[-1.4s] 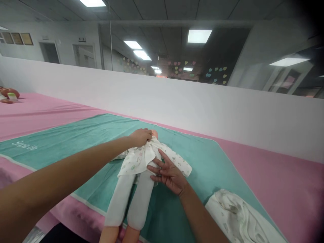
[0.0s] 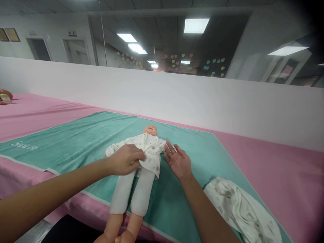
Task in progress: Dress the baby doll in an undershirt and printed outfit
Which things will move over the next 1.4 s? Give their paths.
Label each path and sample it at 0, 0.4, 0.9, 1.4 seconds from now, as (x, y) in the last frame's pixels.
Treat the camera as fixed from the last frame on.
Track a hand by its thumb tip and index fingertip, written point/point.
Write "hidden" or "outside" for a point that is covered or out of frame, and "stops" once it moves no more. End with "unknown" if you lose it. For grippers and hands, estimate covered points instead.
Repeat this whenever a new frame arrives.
left hand: (138, 159)/(143, 162) (155, 152)/(159, 151) (150, 135)/(153, 136) (143, 136)/(148, 133)
right hand: (178, 148)/(176, 146) (178, 147)/(171, 144) (178, 147)/(170, 146) (172, 154)/(170, 143)

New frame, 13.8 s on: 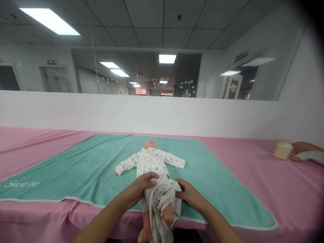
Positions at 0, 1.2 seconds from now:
white printed baby pants: (163, 201) (149, 191)
left hand: (157, 181)/(159, 179) (142, 165)/(140, 165)
right hand: (176, 194)/(174, 188) (148, 181)/(141, 176)

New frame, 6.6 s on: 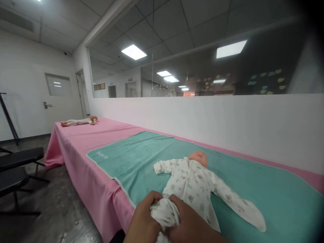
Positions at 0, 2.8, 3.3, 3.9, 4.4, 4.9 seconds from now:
baby doll with white cloth body: (186, 196) (185, 194) (185, 193) (207, 182) stops
white printed baby shirt: (191, 182) (191, 182) (191, 182) (192, 173) (195, 163) (195, 163)
white printed baby pants: (165, 216) (160, 233) (174, 242) (174, 233) (175, 230) (175, 230)
left hand: (163, 216)/(164, 208) (184, 187)/(183, 178) unknown
right hand: (170, 229)/(166, 213) outside/(165, 224) (183, 222)/(173, 214) (190, 192)/(187, 185) (211, 181)/(213, 174) (219, 193)/(221, 184)

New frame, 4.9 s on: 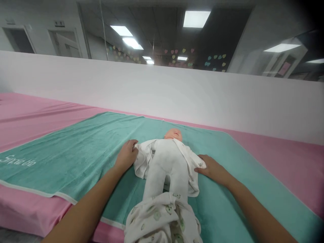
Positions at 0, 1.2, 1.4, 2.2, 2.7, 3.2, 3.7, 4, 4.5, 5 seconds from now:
baby doll with white cloth body: (168, 165) (168, 165) (168, 165) (168, 165) (168, 165) (168, 165) (168, 165) (190, 160) (184, 157) (184, 159)
white printed baby shirt: (175, 144) (195, 142) (201, 142) stops
white printed baby pants: (162, 220) (162, 220) (162, 220) (184, 211) (185, 200) (183, 197) (183, 193) (183, 187) (181, 183) (183, 188)
left hand: (135, 149)/(138, 142) (173, 159)/(176, 156) (191, 189)/(192, 187) (182, 167)/(182, 174) (184, 175)/(185, 170) (177, 162)/(176, 154) (178, 157)/(179, 158) (177, 149)/(176, 150) (176, 146)/(175, 145) (180, 148)/(175, 151)
right hand: (196, 166)/(196, 157) (205, 155)/(203, 147) (196, 161)/(191, 155) (190, 193)/(190, 193) (201, 163)/(200, 156) (199, 161)/(198, 148) (199, 156)/(198, 153) (196, 151)/(196, 153) (187, 143)/(189, 142) (184, 142)/(184, 143)

